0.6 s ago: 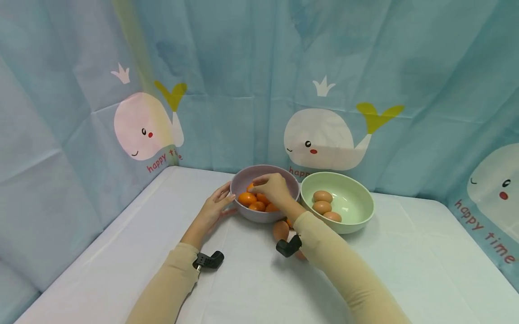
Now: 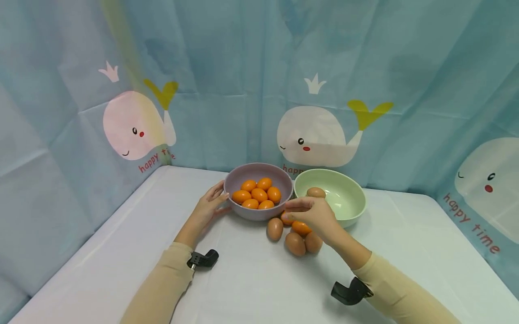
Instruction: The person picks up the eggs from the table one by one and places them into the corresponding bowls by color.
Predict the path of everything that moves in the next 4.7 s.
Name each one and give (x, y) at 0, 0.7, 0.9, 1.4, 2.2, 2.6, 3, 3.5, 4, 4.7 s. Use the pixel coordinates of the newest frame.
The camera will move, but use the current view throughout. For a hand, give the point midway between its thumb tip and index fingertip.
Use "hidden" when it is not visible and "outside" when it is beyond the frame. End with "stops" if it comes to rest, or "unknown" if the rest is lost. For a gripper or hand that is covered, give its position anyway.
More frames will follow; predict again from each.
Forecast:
brown egg: (295, 244) (295, 244) (296, 244) (291, 245) (301, 213) (308, 192) (311, 187) (308, 189) (305, 190) (308, 197)
right hand: (278, 211) (289, 235) (289, 237) (286, 243) (295, 211) (306, 190) (308, 185) (305, 187) (301, 187) (306, 189)

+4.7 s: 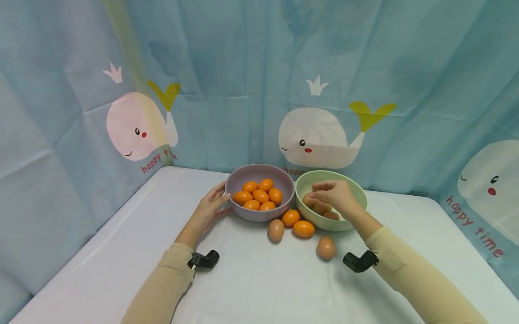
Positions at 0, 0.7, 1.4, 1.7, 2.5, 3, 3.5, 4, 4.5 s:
brown egg: (326, 247) (326, 247) (328, 247) (328, 247) (330, 220) (336, 195) (334, 194) (333, 196) (335, 199)
right hand: (307, 191) (322, 231) (329, 242) (326, 245) (326, 217) (333, 191) (332, 191) (332, 195) (331, 188)

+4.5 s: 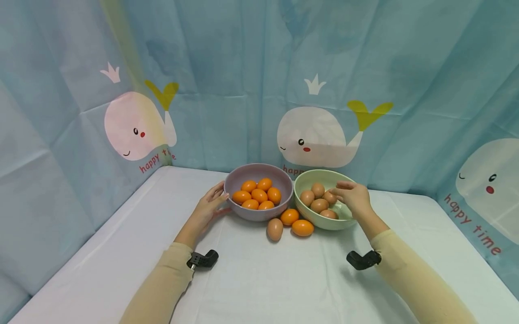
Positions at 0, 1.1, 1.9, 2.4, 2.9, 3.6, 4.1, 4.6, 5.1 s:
orange egg: (302, 228) (302, 228) (300, 228) (294, 231) (291, 232) (272, 195) (260, 194) (259, 198) (257, 203)
right hand: (330, 187) (308, 236) (303, 233) (294, 230) (290, 230) (269, 191) (259, 190) (256, 195) (256, 190)

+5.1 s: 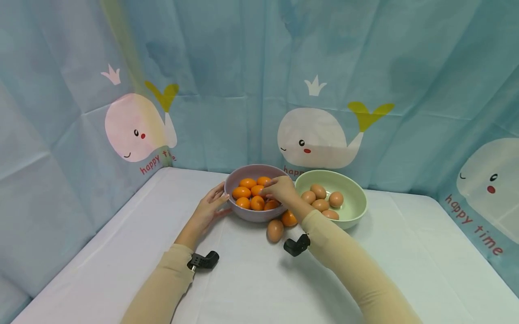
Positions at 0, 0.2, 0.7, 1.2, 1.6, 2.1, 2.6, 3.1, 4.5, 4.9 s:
brown egg: (275, 230) (275, 230) (275, 230) (275, 230) (275, 230) (277, 226) (306, 187) (308, 182) (313, 194) (313, 194)
right hand: (256, 191) (262, 192) (280, 217) (278, 229) (274, 231) (275, 226) (303, 184) (304, 180) (302, 200) (291, 227)

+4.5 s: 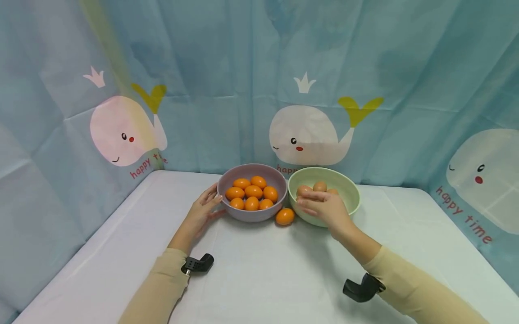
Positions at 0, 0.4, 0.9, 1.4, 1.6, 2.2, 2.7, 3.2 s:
orange egg: (285, 217) (285, 217) (284, 216) (280, 223) (277, 222) (252, 189) (247, 193) (247, 194)
right hand: (295, 198) (285, 226) (283, 222) (278, 224) (274, 221) (248, 187) (249, 186) (369, 161)

